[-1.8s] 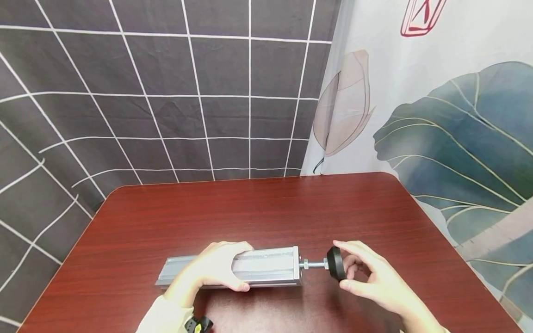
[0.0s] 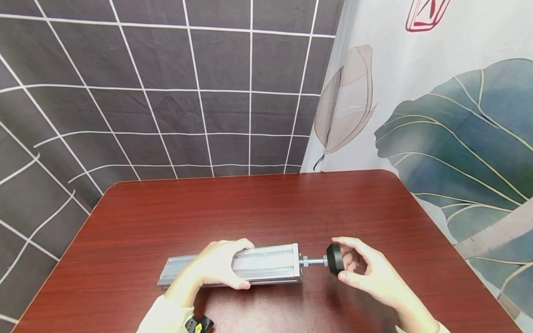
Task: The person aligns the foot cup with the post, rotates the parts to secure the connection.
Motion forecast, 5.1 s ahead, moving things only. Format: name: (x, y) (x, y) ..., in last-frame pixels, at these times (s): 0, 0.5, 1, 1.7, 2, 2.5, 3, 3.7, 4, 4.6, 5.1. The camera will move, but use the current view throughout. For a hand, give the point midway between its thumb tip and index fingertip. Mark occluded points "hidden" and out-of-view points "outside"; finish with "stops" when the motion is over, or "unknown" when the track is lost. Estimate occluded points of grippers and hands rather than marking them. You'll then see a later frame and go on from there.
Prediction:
right hand: (340, 260) (345, 269) (342, 260) (344, 270) (341, 272) (343, 259) (344, 273) (343, 259) (349, 268) (341, 261) (344, 263)

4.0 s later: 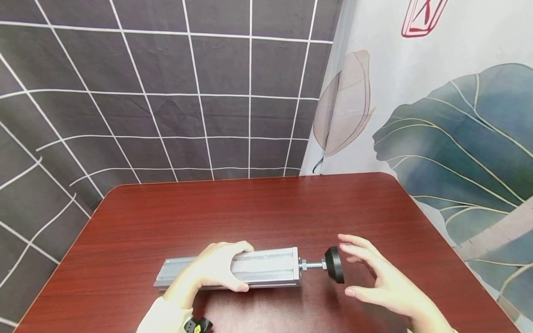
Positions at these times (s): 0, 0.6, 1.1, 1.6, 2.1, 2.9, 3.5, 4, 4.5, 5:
right hand: (347, 270) (340, 263) (342, 265) (338, 271) (336, 261) (339, 268) (343, 271) (340, 265) (341, 258) (340, 273)

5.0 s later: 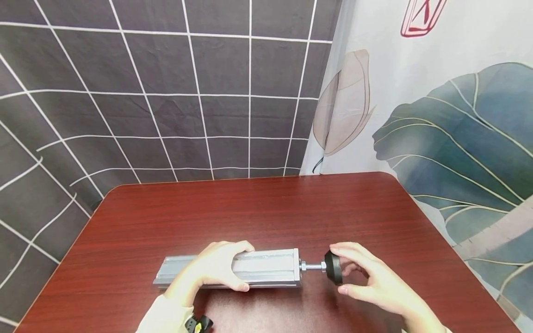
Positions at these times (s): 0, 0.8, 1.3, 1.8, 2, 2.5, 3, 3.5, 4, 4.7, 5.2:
right hand: (340, 272) (343, 267) (338, 263) (341, 262) (340, 273) (337, 263) (340, 273) (338, 263) (340, 271) (335, 257) (335, 270)

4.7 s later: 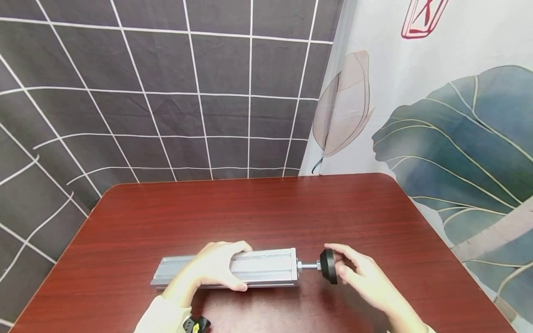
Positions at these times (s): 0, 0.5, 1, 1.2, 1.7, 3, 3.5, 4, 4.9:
right hand: (335, 258) (334, 271) (337, 260) (338, 271) (335, 264) (331, 273) stops

